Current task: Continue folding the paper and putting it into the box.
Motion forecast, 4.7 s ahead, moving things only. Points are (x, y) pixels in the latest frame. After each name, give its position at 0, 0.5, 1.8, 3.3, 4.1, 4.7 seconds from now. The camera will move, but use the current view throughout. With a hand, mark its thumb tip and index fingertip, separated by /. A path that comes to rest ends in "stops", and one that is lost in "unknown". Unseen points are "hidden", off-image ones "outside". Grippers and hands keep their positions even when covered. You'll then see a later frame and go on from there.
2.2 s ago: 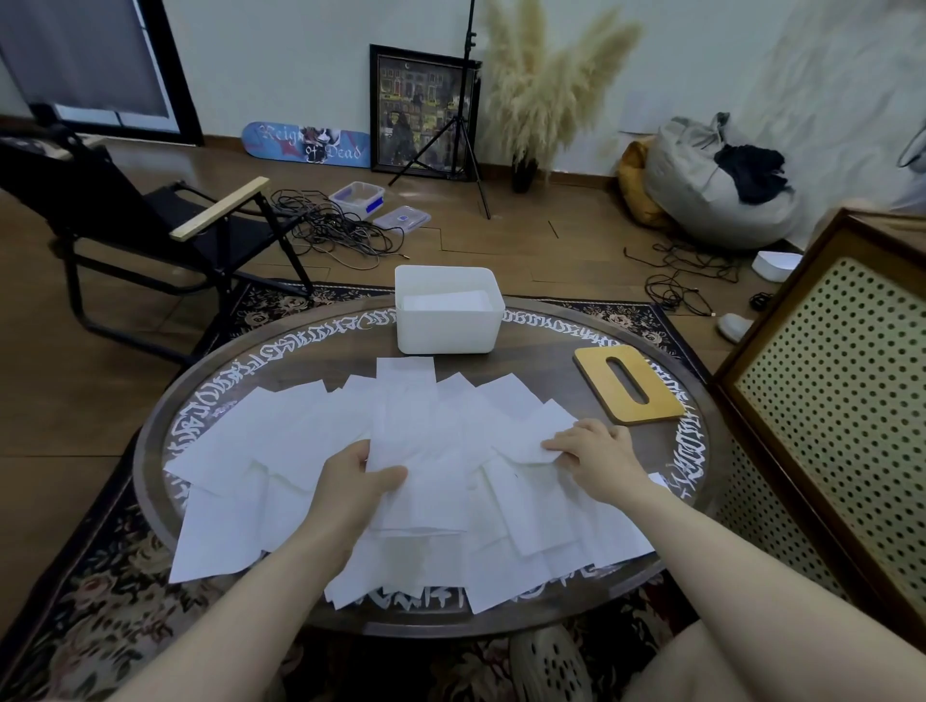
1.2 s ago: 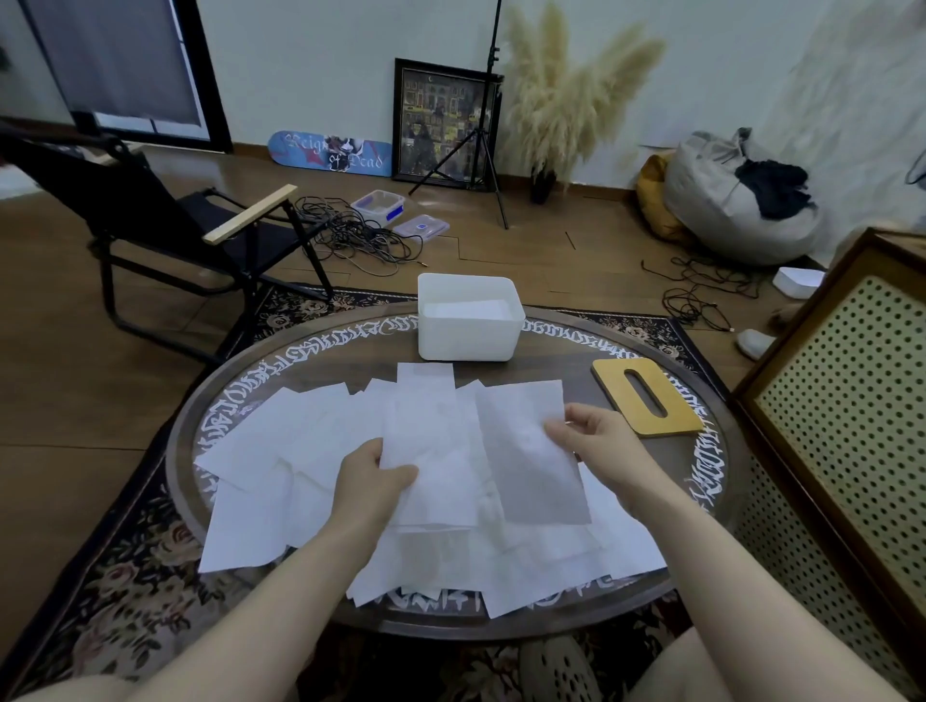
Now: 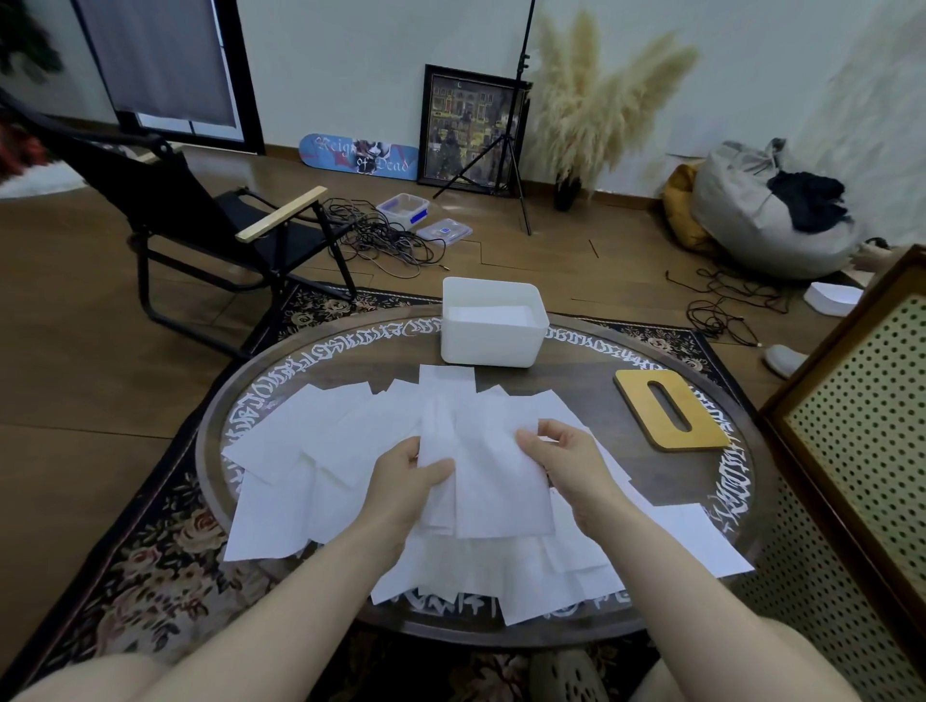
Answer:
stack of white paper tissues: (438, 452) (456, 461) (489, 455) (475, 477) (474, 487) (470, 468)
left hand: (448, 462)/(454, 449) (462, 464)/(459, 437) (457, 461)/(453, 435) (454, 494)/(451, 454) (443, 508)/(444, 469) (430, 463)/(430, 456)
right hand: (516, 432)/(509, 438) (518, 435)/(522, 421) (522, 452)/(522, 436) (504, 499)/(499, 460) (503, 510)/(500, 480) (516, 479)/(508, 473)

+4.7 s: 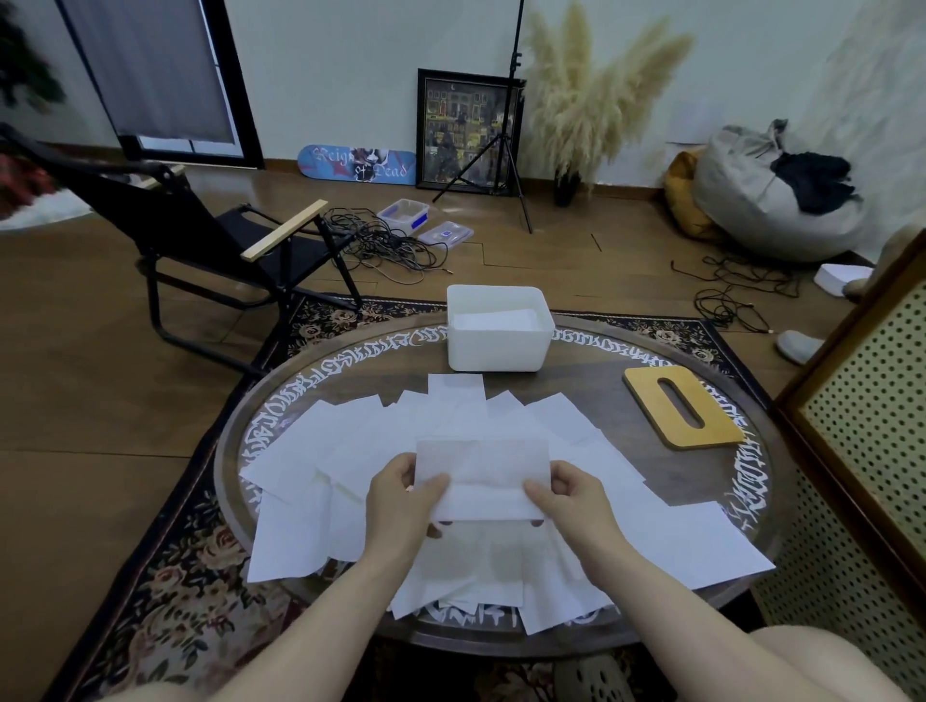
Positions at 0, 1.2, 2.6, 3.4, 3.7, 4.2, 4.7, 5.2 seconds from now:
stack of white paper tissues: (483, 479) (506, 326) (502, 319) stops
left hand: (443, 475)/(442, 468) (458, 320)/(458, 315) (465, 302)/(460, 291) (459, 392)/(456, 374) (454, 429)/(453, 408) (501, 479)/(499, 460) (552, 504)/(558, 487) (560, 500)/(556, 480)
right hand: (529, 487)/(521, 481) (548, 343)/(544, 329) (544, 301)/(540, 294) (527, 388)/(518, 363) (534, 423)/(524, 393) (612, 492)/(604, 456) (616, 541)/(640, 507) (649, 508)/(643, 494)

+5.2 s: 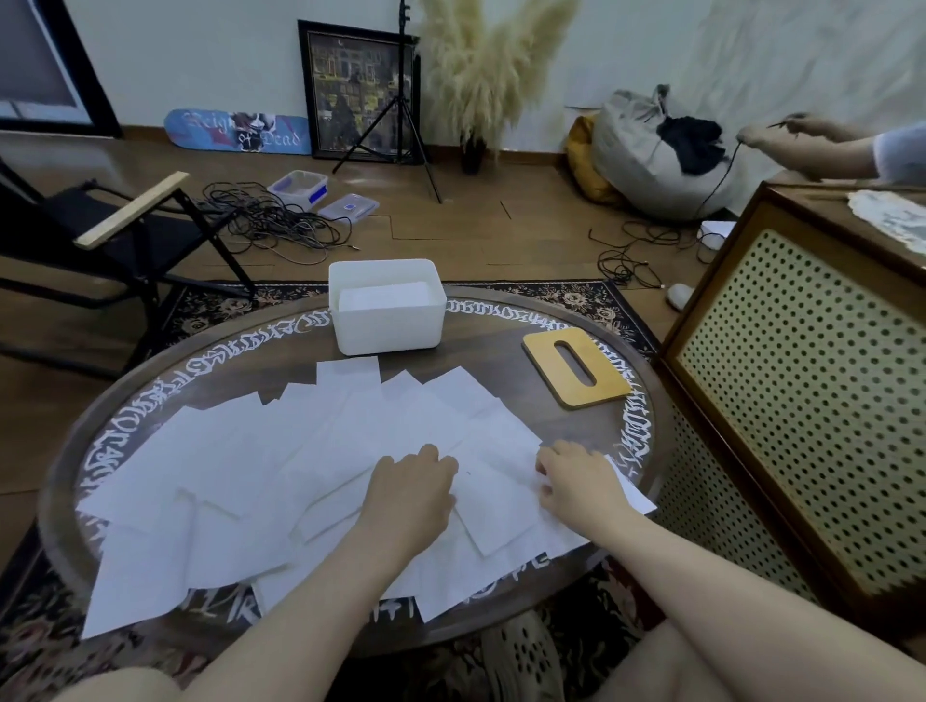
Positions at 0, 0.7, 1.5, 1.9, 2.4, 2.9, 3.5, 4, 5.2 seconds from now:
white paper tissue: (506, 449) (489, 449) (423, 472) (397, 472) (389, 475) (385, 475) (388, 474) (390, 469) (374, 470)
white paper tissue: (492, 507) (492, 507) (492, 507) (492, 507) (476, 493) (473, 496) (480, 494) (472, 479) (388, 467)
left hand: (453, 479)/(451, 459) (482, 463)/(475, 418) (416, 464)/(413, 452) (384, 472)/(389, 464) (372, 474)/(378, 458) (368, 474)/(374, 457) (371, 476)/(378, 461) (368, 468)/(380, 467) (386, 431)/(400, 435)
right hand: (544, 472)/(540, 458) (496, 425)/(494, 427) (446, 465)/(453, 458) (503, 465)/(507, 449) (498, 499)/(519, 464) (506, 472)/(514, 476) (496, 466)/(497, 454) (495, 435)/(486, 444) (428, 428)/(435, 405)

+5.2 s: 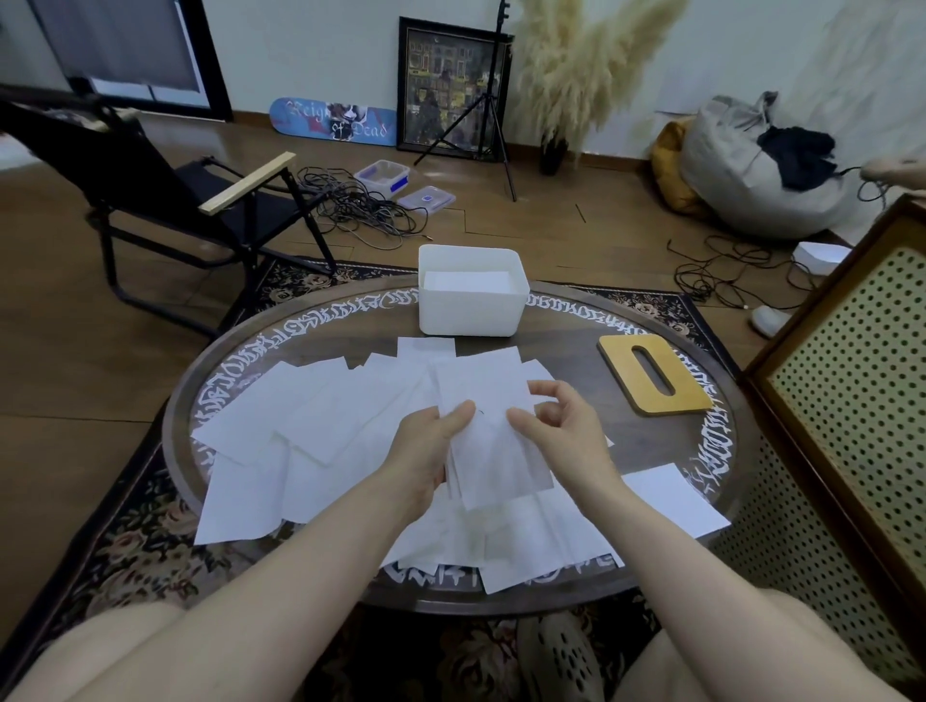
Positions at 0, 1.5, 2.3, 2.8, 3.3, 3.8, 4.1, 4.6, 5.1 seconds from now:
white paper tissue: (451, 441) (465, 419) (451, 431) (472, 430) (489, 424) (448, 419) (489, 422) (489, 421) (479, 433)
left hand: (469, 405)/(479, 412) (449, 384)/(465, 403) (438, 388)/(449, 413) (449, 391)/(469, 403) (450, 393)/(476, 398) (457, 398)/(482, 396) (465, 405)/(486, 401) (458, 387)/(481, 395) (470, 423)/(467, 400)
right hand: (511, 408)/(519, 387) (493, 455)/(495, 463) (486, 552)/(502, 552) (503, 415)/(508, 427) (530, 403)/(529, 408) (535, 397)/(543, 408) (528, 404)/(533, 414) (528, 399)/(534, 413) (500, 430)/(506, 405)

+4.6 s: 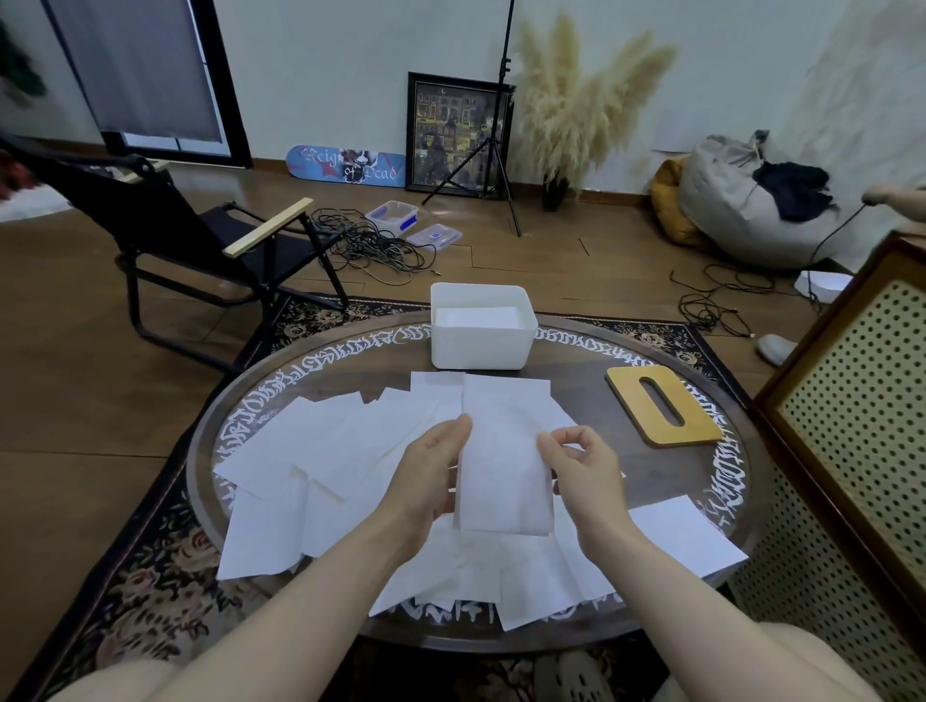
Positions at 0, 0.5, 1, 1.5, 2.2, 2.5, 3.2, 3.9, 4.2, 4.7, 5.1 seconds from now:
white paper tissue: (503, 454) (494, 467) (477, 462) (499, 475) (498, 474) (492, 474) (475, 463) (495, 461) (492, 474) (488, 508) (472, 467)
white paper tissue: (686, 536) (686, 536) (686, 536) (671, 553) (653, 531) (620, 489) (546, 438) hidden hidden hidden hidden
left hand: (473, 422)/(495, 430) (485, 456)/(482, 434) (466, 456)/(467, 437) (491, 465)/(493, 454) (489, 464)/(492, 452) (481, 463)/(485, 449) (467, 447)/(474, 444) (479, 451)/(477, 438) (484, 468)/(485, 446) (473, 483)/(484, 472) (445, 471)/(442, 444)
right hand: (541, 433)/(547, 447) (515, 463)/(519, 438) (585, 477)/(576, 462) (643, 532)/(639, 504) (645, 475)/(656, 492) (638, 426)/(633, 435) (564, 426)/(557, 420) (526, 452)/(525, 433) (529, 447)/(546, 406) (510, 488)/(503, 471) (502, 462)/(502, 444)

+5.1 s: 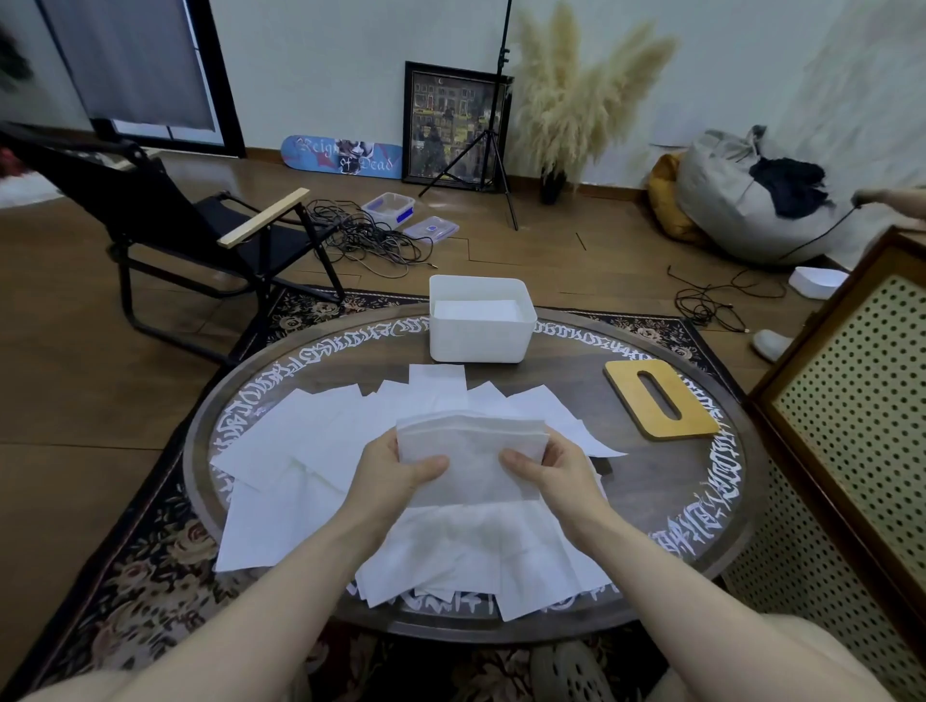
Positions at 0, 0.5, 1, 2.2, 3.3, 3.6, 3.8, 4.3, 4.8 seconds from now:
white paper tissue: (472, 459) (463, 472) (463, 467) (464, 476) (470, 343) (477, 299) (478, 291) (481, 298) (482, 303)
left hand: (445, 463)/(442, 436) (433, 489)/(436, 460) (431, 469)/(428, 445) (422, 492)/(436, 464) (418, 353)/(418, 336) (428, 306)/(432, 294) (437, 293)/(435, 285) (429, 303)/(438, 295) (447, 295)/(449, 284)
right hand: (501, 454)/(502, 436) (490, 478)/(491, 455) (490, 473)/(493, 450) (490, 495)/(486, 478) (515, 357)/(517, 357) (516, 305)/(523, 308) (518, 293)/(522, 293) (519, 297)/(517, 295) (519, 298)/(522, 288)

